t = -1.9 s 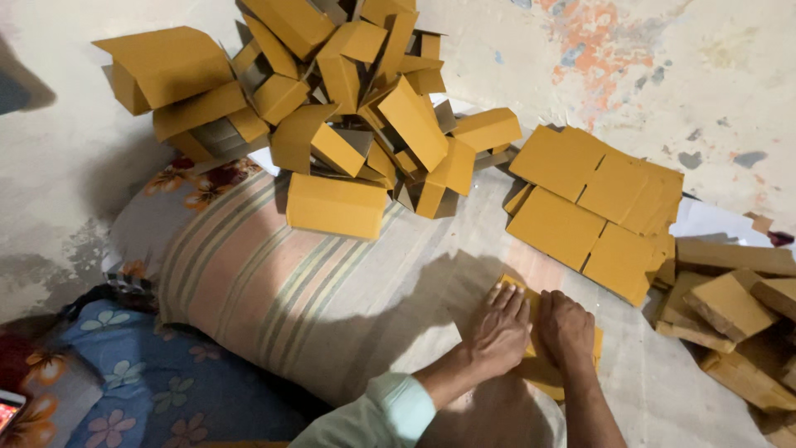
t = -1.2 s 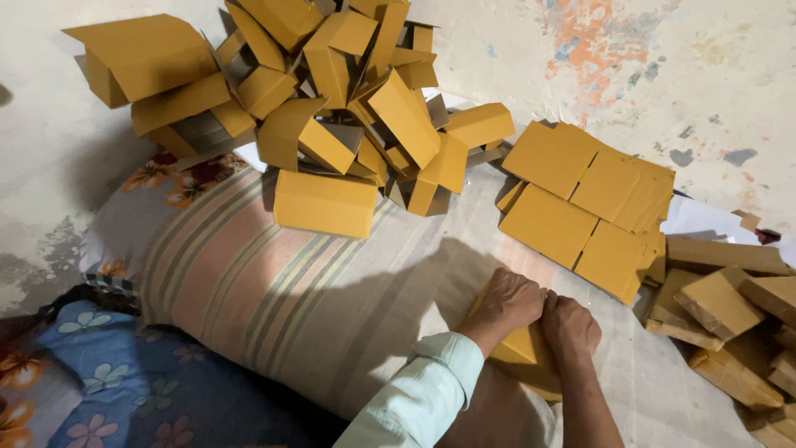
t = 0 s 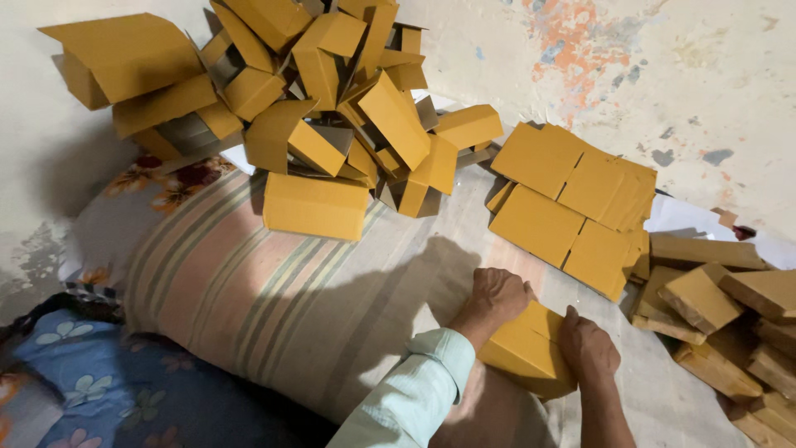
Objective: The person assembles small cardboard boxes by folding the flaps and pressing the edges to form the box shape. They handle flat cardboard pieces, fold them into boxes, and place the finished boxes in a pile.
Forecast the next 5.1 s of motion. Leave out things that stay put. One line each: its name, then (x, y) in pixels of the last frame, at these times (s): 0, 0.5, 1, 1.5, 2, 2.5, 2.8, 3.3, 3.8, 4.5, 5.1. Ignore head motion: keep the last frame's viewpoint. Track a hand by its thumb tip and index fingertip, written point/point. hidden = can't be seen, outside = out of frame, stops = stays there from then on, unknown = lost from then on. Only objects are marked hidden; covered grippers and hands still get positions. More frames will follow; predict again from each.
small yellow-brown cardboard box: (527, 342) (531, 335) (523, 324) (526, 322) (525, 322) (524, 326) (524, 325) (520, 333) (516, 343) stops
left hand: (530, 282)/(512, 297) (531, 288)/(511, 295) (506, 365)/(522, 310) (498, 347)/(513, 308) (497, 365)/(506, 310) (488, 357)/(496, 303) (498, 357)/(508, 312) (517, 340)/(506, 309) (522, 310)/(520, 304) (519, 280)/(512, 294) (516, 286)/(505, 296)
right hand: (571, 308)/(575, 323) (522, 370)/(566, 325) (508, 371)/(559, 317) (496, 368)/(531, 310) (507, 366)/(539, 319) (522, 376)/(547, 323) (508, 359)/(528, 317) (523, 309)/(532, 288) (533, 305)/(538, 307) (521, 281)/(521, 293) (553, 318)/(557, 322)

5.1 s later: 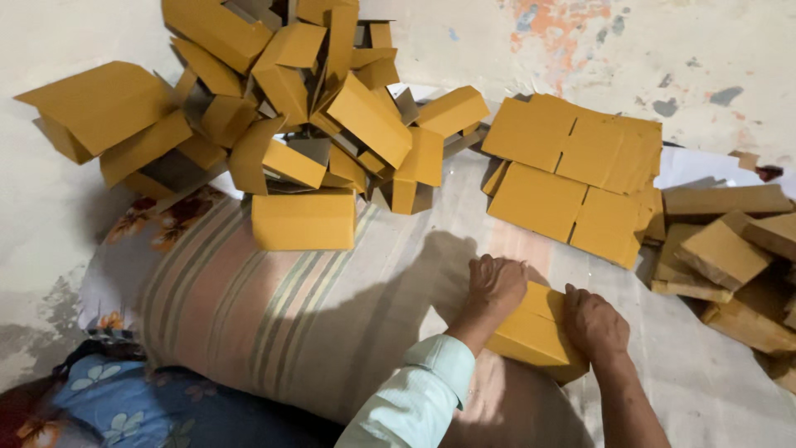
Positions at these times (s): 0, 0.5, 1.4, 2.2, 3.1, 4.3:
left hand: (525, 267)/(516, 278) (533, 268)/(521, 277) (523, 265)/(512, 283) (529, 307)/(528, 272) (490, 348)/(498, 284) (499, 346)/(503, 299)
right hand: (569, 294)/(575, 297) (540, 277)/(545, 289) (544, 280)/(554, 301) (545, 315)/(548, 292) (548, 362)/(566, 310) (536, 352)/(541, 311)

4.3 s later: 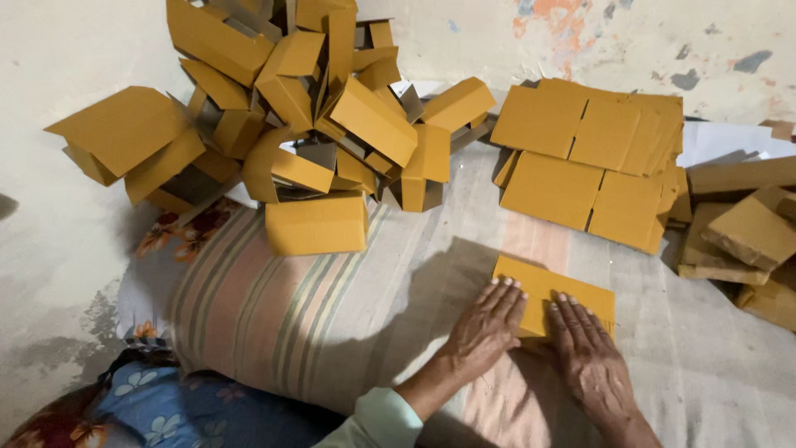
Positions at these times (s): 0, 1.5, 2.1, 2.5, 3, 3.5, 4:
left hand: (519, 339)/(520, 291) (545, 253)/(538, 261) (537, 341)/(543, 281) (535, 350)/(547, 284) (538, 341)/(537, 288) (535, 309)/(531, 281) (533, 281)/(533, 254)
right hand: (556, 344)/(559, 302) (596, 287)/(606, 289) (548, 347)/(587, 282) (551, 353)/(578, 279) (537, 349)/(573, 284) (554, 303)/(558, 270) (546, 273)/(556, 280)

